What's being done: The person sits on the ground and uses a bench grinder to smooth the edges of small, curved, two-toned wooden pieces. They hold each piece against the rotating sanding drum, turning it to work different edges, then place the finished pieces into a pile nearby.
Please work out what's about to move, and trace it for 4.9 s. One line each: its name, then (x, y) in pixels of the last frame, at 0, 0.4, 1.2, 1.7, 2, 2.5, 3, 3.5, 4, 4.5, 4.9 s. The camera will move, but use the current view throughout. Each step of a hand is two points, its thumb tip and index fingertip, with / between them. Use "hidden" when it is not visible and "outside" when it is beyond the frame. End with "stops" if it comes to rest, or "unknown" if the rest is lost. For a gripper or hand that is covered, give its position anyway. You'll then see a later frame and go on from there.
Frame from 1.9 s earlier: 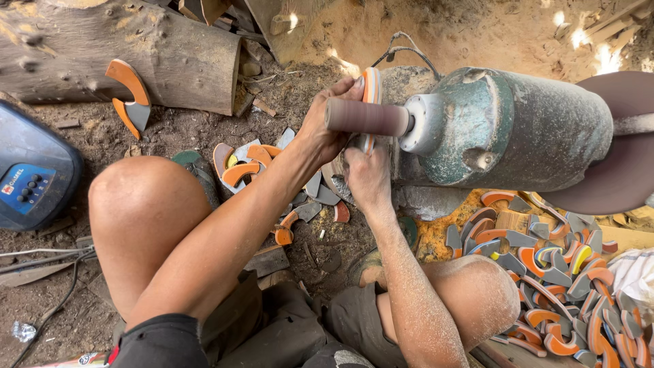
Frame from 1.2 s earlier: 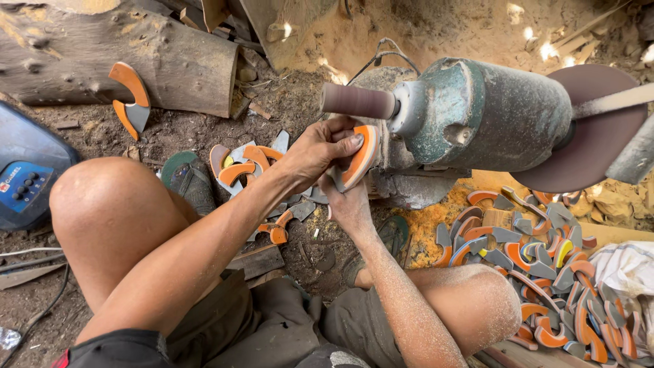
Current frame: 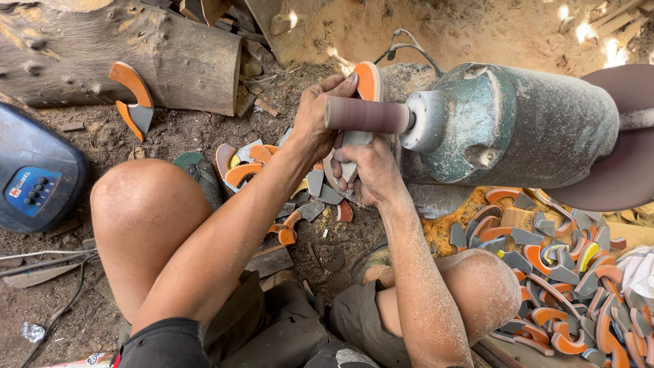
curved orange and gray wooden piece: (362, 123) (361, 133) (353, 177) (360, 140) (358, 120) (327, 123) (333, 148) (384, 178) (387, 164) (381, 133) (383, 108)
left hand: (353, 74)/(361, 81) (355, 90)/(361, 89) (356, 139)/(363, 141) (349, 106)/(357, 105) (347, 76)/(355, 81) (308, 82)/(319, 72) (333, 128)/(340, 111) (374, 149)/(396, 135) (372, 141)/(390, 127) (370, 85)/(383, 86) (375, 65)/(384, 61)
right hand: (341, 154)/(338, 152) (337, 163)/(332, 160) (300, 197)/(294, 192) (326, 169)/(324, 159) (330, 148)/(328, 145) (300, 159)/(298, 163) (300, 185)/(307, 187) (402, 193)/(391, 196) (405, 177)/(395, 180) (398, 143)/(384, 157) (391, 128)/(384, 138)

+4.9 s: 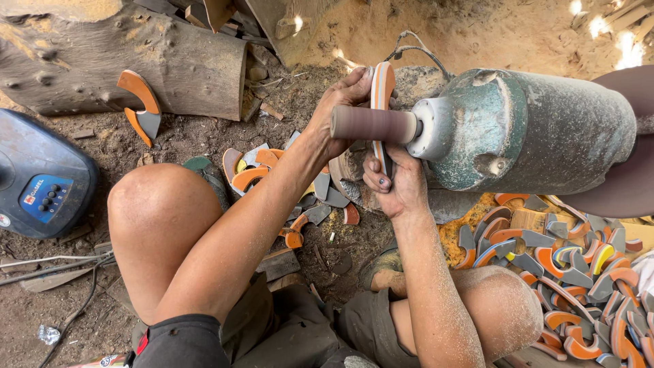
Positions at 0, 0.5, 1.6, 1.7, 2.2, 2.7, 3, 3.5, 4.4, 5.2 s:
curved orange and gray wooden piece: (379, 118) (381, 168) (379, 137) (379, 125) (375, 175) (370, 193) (368, 183) (368, 178) (353, 174) (390, 100)
left hand: (370, 74)/(380, 68) (368, 137)/(378, 124) (368, 93)/(371, 88) (367, 87)/(369, 82) (370, 137)/(373, 118) (358, 150)/(369, 136) (364, 140)/(378, 130) (363, 136)/(370, 148) (351, 122)/(362, 121) (374, 111)/(381, 94)
right hand: (387, 138)/(380, 148) (399, 175)/(385, 186) (381, 152)/(370, 161) (380, 146)/(369, 152) (378, 181)/(364, 199) (382, 173)/(360, 175) (381, 158)/(364, 169) (380, 147)/(366, 158) (334, 198)/(341, 200) (357, 136)/(355, 144)

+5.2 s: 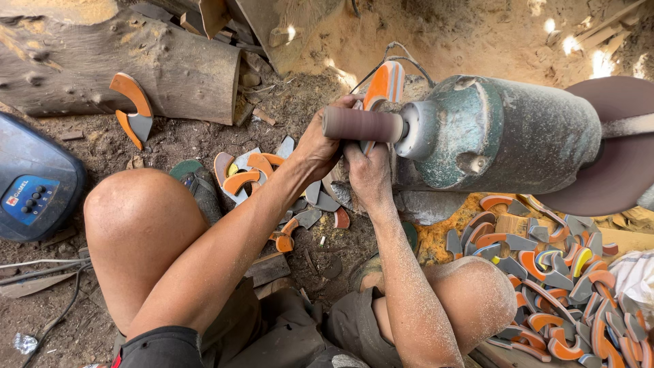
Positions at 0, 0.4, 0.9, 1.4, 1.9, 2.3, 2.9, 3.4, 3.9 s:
curved orange and gray wooden piece: (378, 105) (375, 106) (362, 142) (364, 142) (363, 174) (374, 131) (364, 174) (376, 135) (373, 138)
left hand: (363, 115)/(370, 100) (358, 118)/(363, 109) (351, 133)/(362, 129) (359, 131)/(361, 136) (352, 156)/(363, 148) (360, 131)/(368, 122) (348, 160)/(362, 151) (362, 129)/(364, 129) (357, 138)/(363, 129)
right hand: (347, 139)/(345, 147) (348, 150)/(349, 154) (351, 172)/(347, 185) (357, 173)/(371, 169) (369, 196)/(375, 202) (368, 161)/(374, 160) (375, 196)/(371, 194) (371, 165)/(371, 164) (373, 170)/(371, 168)

